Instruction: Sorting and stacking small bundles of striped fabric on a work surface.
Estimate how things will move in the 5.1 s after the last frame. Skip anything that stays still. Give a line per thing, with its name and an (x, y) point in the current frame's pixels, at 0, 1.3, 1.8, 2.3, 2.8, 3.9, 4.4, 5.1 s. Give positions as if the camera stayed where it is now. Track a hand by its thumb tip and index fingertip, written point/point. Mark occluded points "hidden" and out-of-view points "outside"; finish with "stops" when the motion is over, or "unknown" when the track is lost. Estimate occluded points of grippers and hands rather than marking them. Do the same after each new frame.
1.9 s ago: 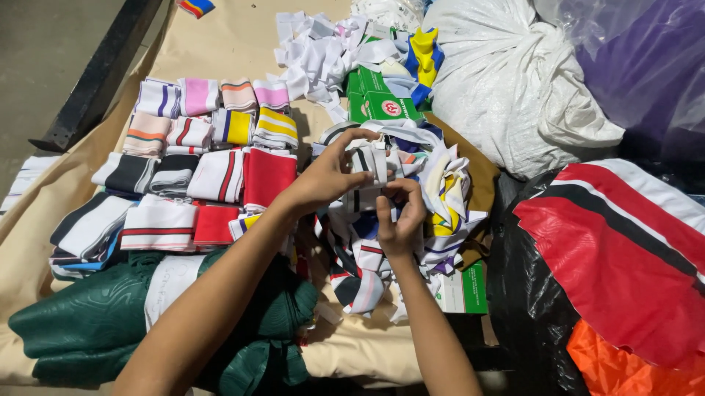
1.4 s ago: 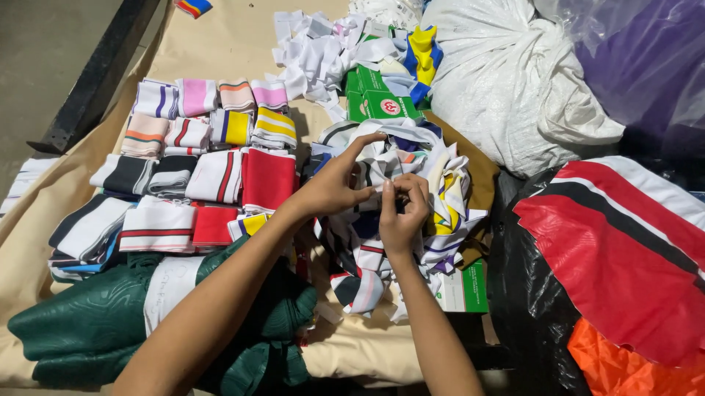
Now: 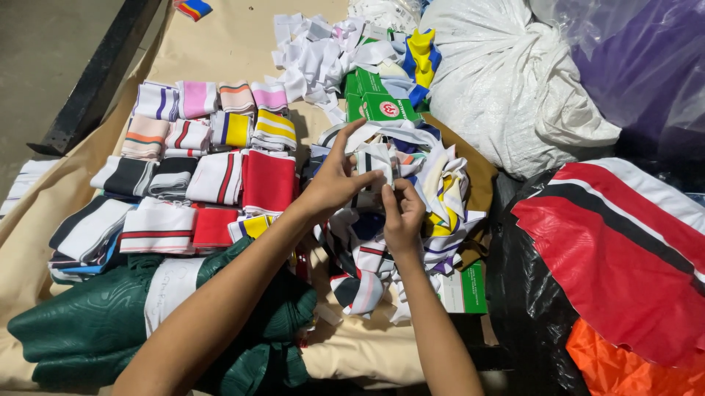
white fabric bands with black and grey stripes: (372, 176) (384, 184) (366, 152) (367, 157) (375, 166) (322, 129) (330, 119) (332, 129)
left hand: (381, 173)/(367, 118) (360, 129)/(346, 135) (310, 108)/(260, 95) (289, 111)/(258, 63) (309, 154)/(310, 95) (235, 74)/(248, 78) (239, 88)/(240, 48) (233, 97)/(223, 72)
right hand: (388, 186)/(381, 198) (433, 203)/(406, 162) (454, 189)/(449, 167) (461, 191)/(456, 170) (463, 187)/(457, 169) (440, 174)/(433, 177) (439, 174)/(435, 167) (443, 174)/(440, 171)

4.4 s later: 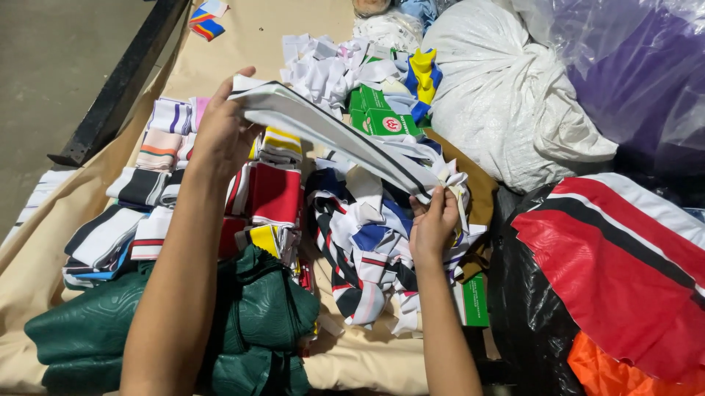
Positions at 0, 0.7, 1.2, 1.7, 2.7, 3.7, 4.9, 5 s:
white fabric bands with black and grey stripes: (336, 134) (337, 144) (344, 147) (353, 175) (384, 191) (365, 183) (344, 170) (343, 172)
left hand: (250, 105)/(252, 68) (244, 114)/(235, 90) (266, 111)/(280, 98) (294, 125)/(279, 94) (381, 178)/(380, 167) (397, 216)/(397, 156) (311, 121)/(324, 113) (309, 113)/(319, 106)
right hand: (441, 188)/(437, 181) (445, 188)/(442, 185) (440, 191)/(442, 186) (431, 189)/(443, 179) (398, 191)/(393, 186) (403, 187)/(397, 188) (379, 198)/(379, 200) (375, 197)/(371, 197)

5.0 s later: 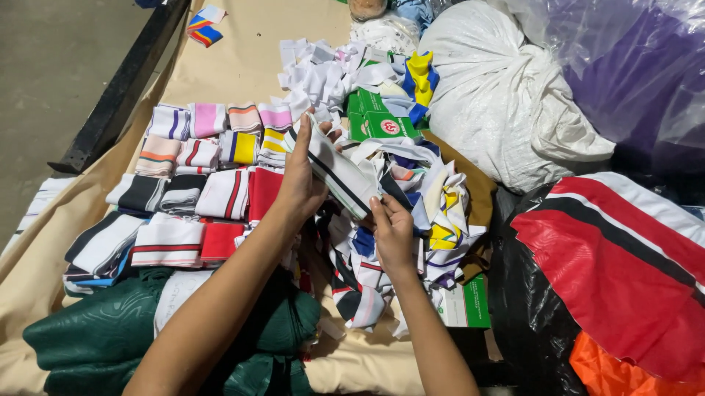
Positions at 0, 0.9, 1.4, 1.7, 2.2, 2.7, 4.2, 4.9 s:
white fabric bands with black and grey stripes: (339, 174) (350, 187) (377, 194) (378, 202) (381, 186) (373, 183) (381, 201) (379, 177)
left hand: (304, 116)/(315, 109) (330, 128)/(349, 124) (386, 188)/(389, 178) (390, 209)/(391, 180) (379, 173)/(367, 225) (374, 172)/(375, 174) (388, 200)/(393, 196) (378, 181)/(375, 180)
right hand: (372, 198)/(368, 198) (369, 196)/(367, 199) (382, 198)/(375, 194) (400, 189)/(384, 195) (401, 191)/(399, 185) (382, 192)/(379, 183) (391, 197)/(380, 199) (383, 191)/(382, 183)

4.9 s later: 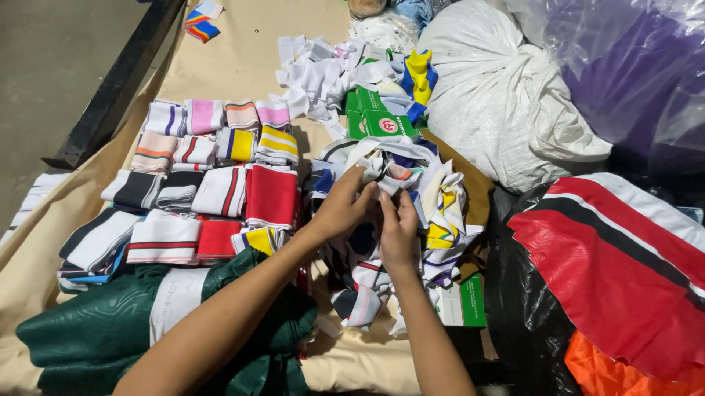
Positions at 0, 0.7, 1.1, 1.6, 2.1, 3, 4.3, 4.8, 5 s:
white fabric bands with black and grey stripes: (378, 176) (380, 183) (392, 170) (243, 116) stops
left hand: (377, 181)/(373, 179) (374, 189)/(372, 190) (359, 173)/(359, 181) (366, 209)/(356, 205) (351, 209)/(342, 197) (360, 213)/(350, 191) (387, 187)/(362, 157) (351, 204)/(342, 178) (362, 178)/(340, 168)
right hand: (382, 191)/(380, 183) (387, 192)/(383, 184) (408, 177)/(406, 166) (245, 101)/(236, 101) (236, 105)/(224, 85) (357, 255)/(381, 187) (405, 215)/(411, 200) (386, 206)/(440, 175) (390, 212)/(419, 186)

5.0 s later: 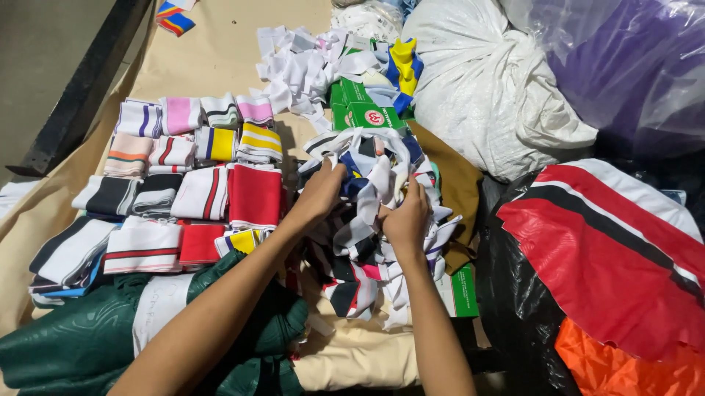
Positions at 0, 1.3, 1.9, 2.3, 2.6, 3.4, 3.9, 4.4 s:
left hand: (350, 169)/(328, 159) (349, 164)/(332, 152) (367, 188)/(371, 160) (324, 165)/(342, 131) (373, 191)/(374, 161) (334, 171)/(358, 144) (366, 198)/(384, 167) (385, 194)/(379, 158)
right hand: (381, 203)/(408, 175) (371, 206)/(382, 190) (405, 200)/(403, 195) (410, 190)/(412, 173) (409, 188)/(407, 175) (420, 177)/(431, 173) (378, 190)/(390, 182) (400, 190)/(392, 183)

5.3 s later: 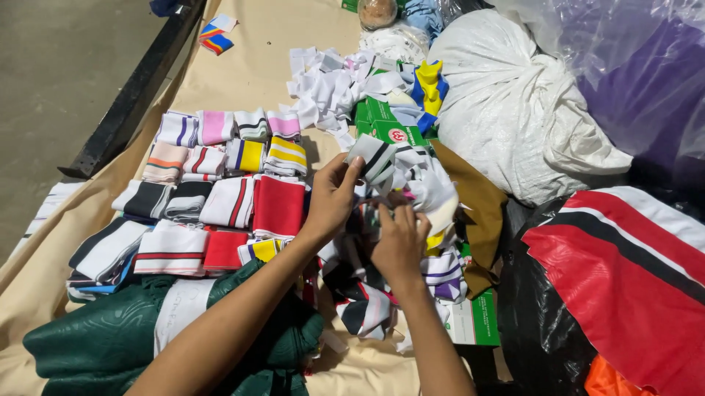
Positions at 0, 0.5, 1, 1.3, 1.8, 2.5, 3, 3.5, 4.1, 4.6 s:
white fabric strip with black stripe: (372, 161) (376, 186) (387, 199) (387, 205) (385, 195) (380, 183) (382, 190) (381, 188) (400, 183) (377, 205)
left hand: (360, 159)/(370, 161) (364, 192)/(370, 169) (386, 205)/(389, 192) (395, 216)/(388, 201) (378, 196)/(386, 176) (378, 181)/(366, 198) (381, 176)/(379, 189) (377, 174)/(383, 190) (396, 202)/(403, 200) (363, 155)/(373, 168)
right hand: (380, 231)/(380, 207) (392, 219)/(407, 182) (394, 207)/(396, 201) (395, 207)/(394, 199) (397, 205)/(394, 199) (397, 212)/(404, 197) (403, 207)/(401, 218) (371, 218)/(381, 226) (422, 125)/(419, 102) (373, 179)/(390, 171)

